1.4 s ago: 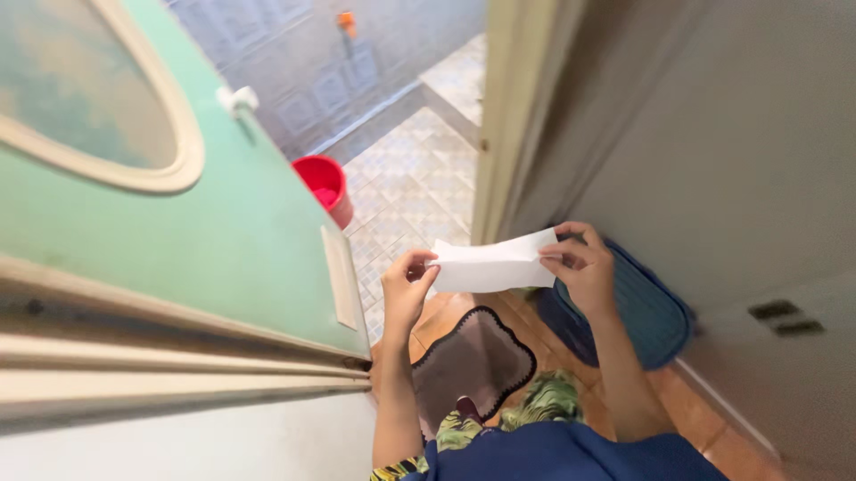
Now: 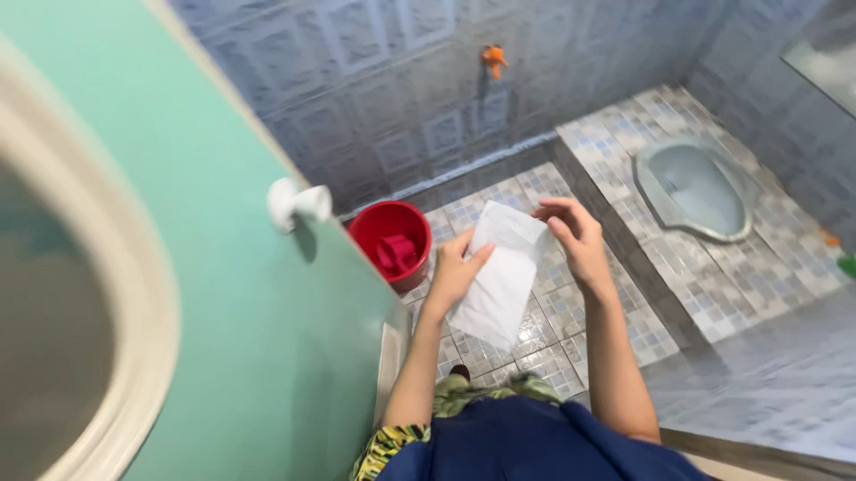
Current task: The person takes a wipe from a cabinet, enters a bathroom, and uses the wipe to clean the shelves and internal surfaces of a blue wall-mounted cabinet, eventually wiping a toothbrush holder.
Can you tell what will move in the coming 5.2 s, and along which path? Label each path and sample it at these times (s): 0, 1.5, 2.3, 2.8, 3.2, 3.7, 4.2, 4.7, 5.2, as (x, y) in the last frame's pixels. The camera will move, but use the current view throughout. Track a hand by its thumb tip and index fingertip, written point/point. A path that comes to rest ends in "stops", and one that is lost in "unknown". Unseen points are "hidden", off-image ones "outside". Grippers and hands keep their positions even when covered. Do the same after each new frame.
white wipe: (500, 274) outside outside outside outside outside outside outside outside
left hand: (489, 249)/(485, 232) outside outside outside outside outside outside outside outside
right hand: (549, 222)/(543, 204) outside outside outside outside outside outside outside outside

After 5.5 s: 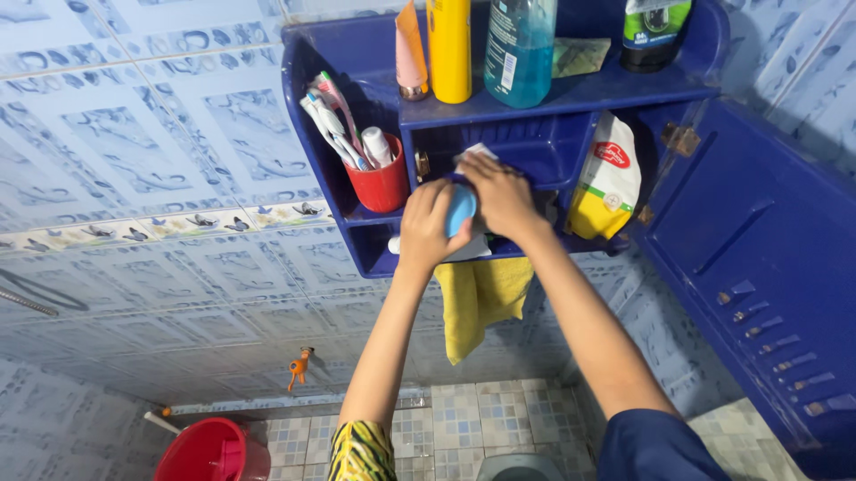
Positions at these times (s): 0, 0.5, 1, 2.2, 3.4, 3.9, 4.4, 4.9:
white wipe: (476, 158) (459, 164) (443, 171) (461, 188) (521, 180) (595, 87) (599, 86) (581, 103)
small round light blue container: (459, 208) (407, 227) (415, 233) (440, 232) hidden (457, 174) stops
left hand: (472, 216)/(452, 187) (415, 228)/(396, 202) (421, 237)/(406, 211) (450, 234)/(433, 209) (490, 170)/(475, 140) (518, 199)/(532, 165) (559, 95)/(560, 38) (545, 104)/(551, 45)
right hand: (478, 188)/(462, 162) (426, 202)/(435, 184) (447, 206)/(438, 184) (481, 220)/(457, 193) (537, 196)/(515, 181) (603, 125)/(599, 86) (604, 124)/(600, 93) (590, 129)/(577, 105)

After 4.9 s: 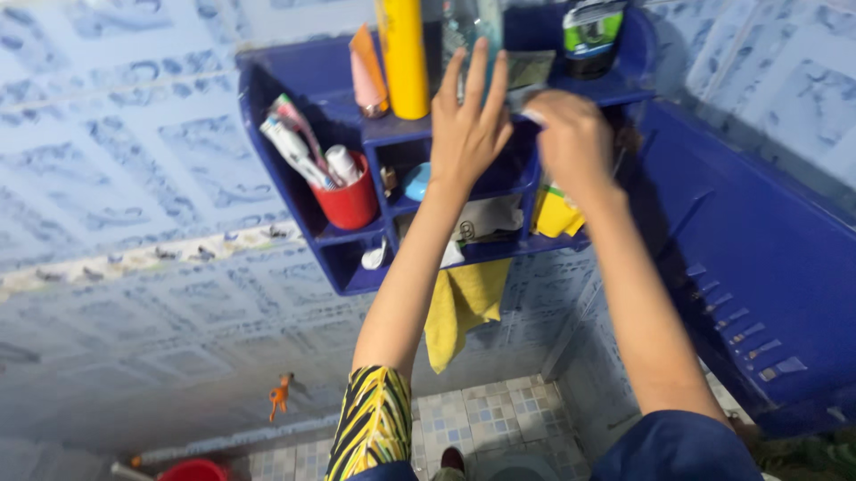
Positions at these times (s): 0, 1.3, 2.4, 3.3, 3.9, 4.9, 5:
white wipe: (532, 107) (411, 177) (214, 85) (277, 150) hidden (308, 224) (328, 237)
left hand: (500, 109)/(500, 54) (320, 220)/(283, 175) (232, 171)/(200, 154) (202, 248)/(195, 232) (223, 270)/(232, 265) (287, 298)/(300, 295) (294, 298)/(307, 296)
right hand: (543, 131)/(528, 109) (453, 187)/(417, 172) (226, 125)/(230, 119) (268, 191)/(270, 167) (297, 261)/(306, 243) (291, 244)/(290, 217) (303, 276)/(306, 253)

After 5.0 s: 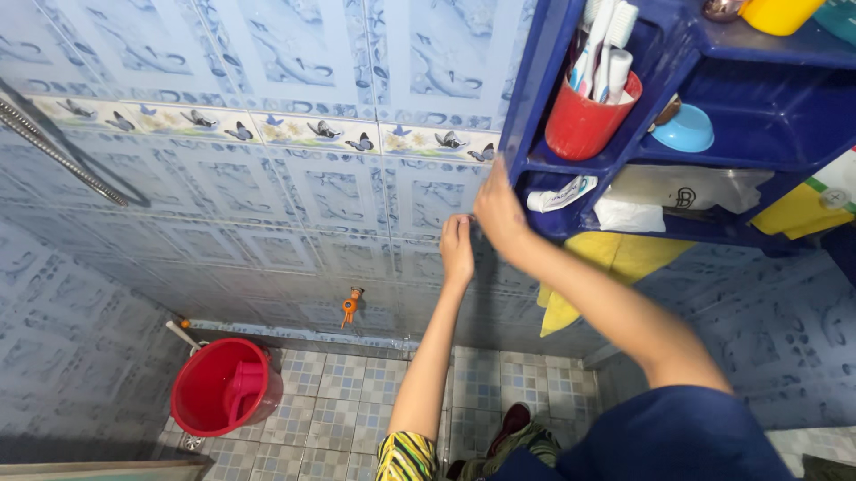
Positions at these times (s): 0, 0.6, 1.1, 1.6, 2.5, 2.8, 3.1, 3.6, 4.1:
white wipe: (531, 164) (543, 247) (536, 245) (524, 248) (563, 243) (570, 242) (569, 249) (538, 254) (541, 266)
left hand: (461, 220)/(469, 221) (463, 239)/(476, 241) (463, 246)/(480, 250) (463, 244)/(479, 248) (470, 243)/(487, 247) (487, 245)/(504, 250) (497, 243)/(512, 248) (501, 235)/(504, 237) (464, 246)/(469, 245)
right hand: (487, 199)/(496, 175) (562, 237)/(555, 223) (565, 235)/(552, 219) (567, 244)/(532, 228) (583, 229)/(574, 208) (593, 229)/(584, 211) (588, 246)/(582, 233) (557, 244)/(541, 229) (552, 263)/(539, 244)

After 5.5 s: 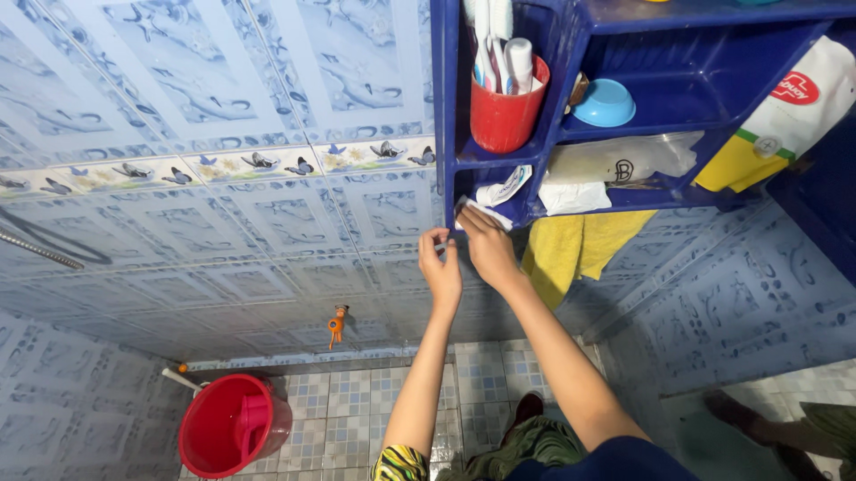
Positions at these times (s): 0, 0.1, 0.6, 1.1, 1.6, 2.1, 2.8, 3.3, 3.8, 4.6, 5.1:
white wipe: (487, 214) (488, 218) (491, 214) (488, 209) (509, 220) (511, 210) (517, 213) (510, 204) (515, 210) (503, 199) (509, 200)
left hand: (450, 241)/(447, 233) (453, 240)/(447, 229) (459, 211)/(446, 197) (454, 210)/(444, 201) (489, 217)/(486, 192) (483, 216)/(482, 201) (477, 212)/(476, 202) (476, 213)/(476, 201) (475, 214)/(475, 203) (477, 211)/(477, 205) (482, 206)/(478, 203)
right hand: (474, 236)/(460, 211) (480, 238)/(462, 216) (476, 240)/(464, 216) (467, 236)/(462, 209) (469, 240)/(469, 212) (479, 229)/(483, 201) (477, 235)/(491, 202) (479, 205)/(490, 185) (482, 215)/(494, 193) (475, 220)/(478, 190) (481, 224)/(483, 194)

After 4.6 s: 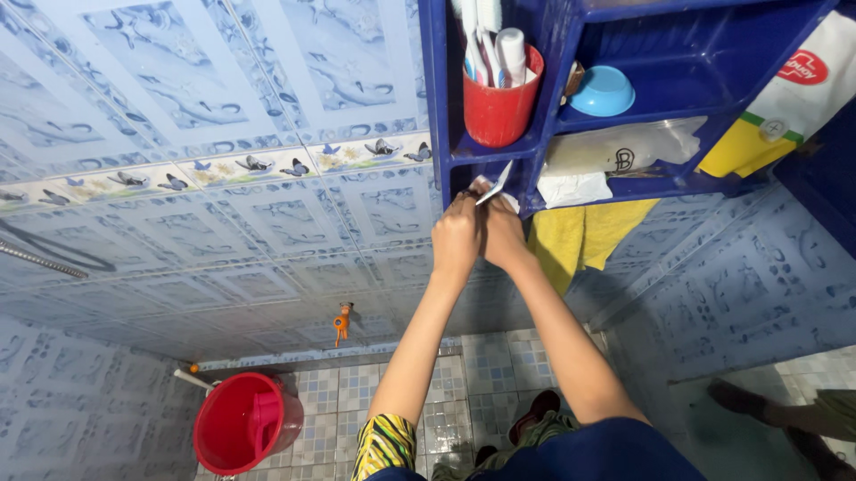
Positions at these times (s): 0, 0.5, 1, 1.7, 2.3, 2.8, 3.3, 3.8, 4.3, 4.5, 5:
white wipe: (498, 195) (503, 195) (504, 209) (566, 237) (553, 228) (607, 234) (586, 224) (559, 222) (547, 219) (547, 218) (541, 190)
small white toothpaste tube: (495, 186) (497, 179) (490, 181) (502, 199) (508, 166) (487, 191) (501, 193) (504, 169) (496, 174) (503, 171) (503, 170)
left hand: (471, 209)/(471, 203) (476, 203)/(472, 201) (478, 202)/(471, 195) (494, 210)/(483, 178) (503, 173)/(499, 156) (529, 208)/(519, 166) (518, 194)/(501, 188) (498, 173)/(494, 151) (512, 169)/(500, 144) (512, 181)/(491, 152) (502, 192)/(493, 163)
right hand: (470, 218)/(472, 186) (476, 221)/(477, 190) (498, 232)/(488, 208) (571, 243)/(571, 221) (557, 236)/(558, 212) (610, 244)/(617, 221) (591, 231)/(594, 209) (565, 228)/(569, 206) (553, 225)/(552, 203) (552, 224)/(552, 202) (547, 199)/(546, 186)

